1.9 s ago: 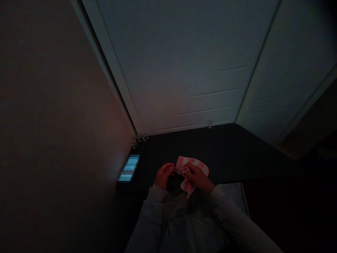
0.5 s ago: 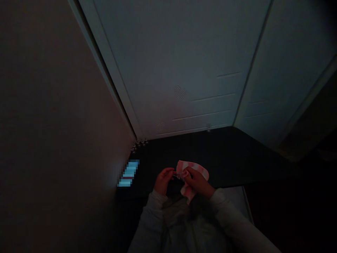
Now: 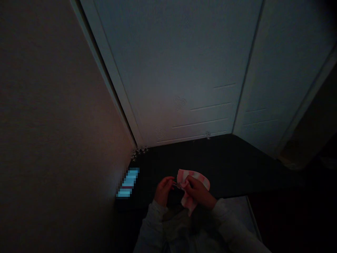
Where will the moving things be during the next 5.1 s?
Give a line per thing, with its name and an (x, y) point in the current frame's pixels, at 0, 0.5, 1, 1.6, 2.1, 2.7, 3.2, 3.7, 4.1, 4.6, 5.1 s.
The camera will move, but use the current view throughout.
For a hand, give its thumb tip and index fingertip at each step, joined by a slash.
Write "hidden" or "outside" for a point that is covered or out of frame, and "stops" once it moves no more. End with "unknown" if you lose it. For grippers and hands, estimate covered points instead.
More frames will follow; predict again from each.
pink and white striped cloth: (191, 184) (191, 184) (191, 184) (191, 184) (191, 184) (191, 185) (191, 177) (186, 156) (184, 149) stops
small clear stemmed glass: (177, 185) (177, 185) (178, 185) (178, 185) (178, 185) (178, 186) (179, 175) (178, 152) (176, 145) stops
left hand: (171, 181)/(174, 179) (171, 180)/(173, 179) (171, 181)/(174, 180) (172, 181)/(174, 179) (172, 181)/(174, 180) (171, 181)/(173, 179) (174, 173)/(175, 173) (173, 148)/(174, 149) (173, 141)/(173, 144) stops
right hand: (184, 184)/(187, 188) (185, 185)/(187, 188) (185, 185)/(186, 188) (185, 185)/(184, 187) (184, 185)/(184, 187) (184, 185)/(182, 187) (185, 175)/(182, 176) (182, 150)/(180, 151) (180, 147)/(179, 148) stops

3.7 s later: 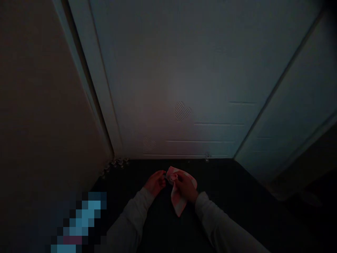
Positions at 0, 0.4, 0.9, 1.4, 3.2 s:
pink and white striped cloth: (180, 187) (178, 174) (177, 171) (178, 172) (193, 162)
small clear stemmed glass: (169, 178) (169, 166) (170, 167) (169, 167) (165, 162)
left hand: (164, 171)/(165, 172) (165, 160)/(165, 163) (167, 161)/(168, 164) (167, 161)/(167, 163) (159, 160)/(158, 163)
right hand: (176, 176)/(172, 177) (173, 169)/(171, 169) (174, 169)/(170, 167) (173, 168)/(170, 168) (185, 172)/(185, 170)

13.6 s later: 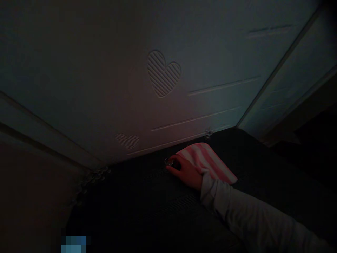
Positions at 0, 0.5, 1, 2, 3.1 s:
pink and white striped cloth: (209, 162) (209, 162) (209, 162) (210, 165) outside
small clear stemmed glass: (168, 163) (169, 162) (165, 158) (165, 164) (182, 251)
right hand: (169, 168)/(169, 161) (170, 165)/(169, 157) (173, 161)/(170, 153) (181, 160)/(179, 160) outside/(191, 247)

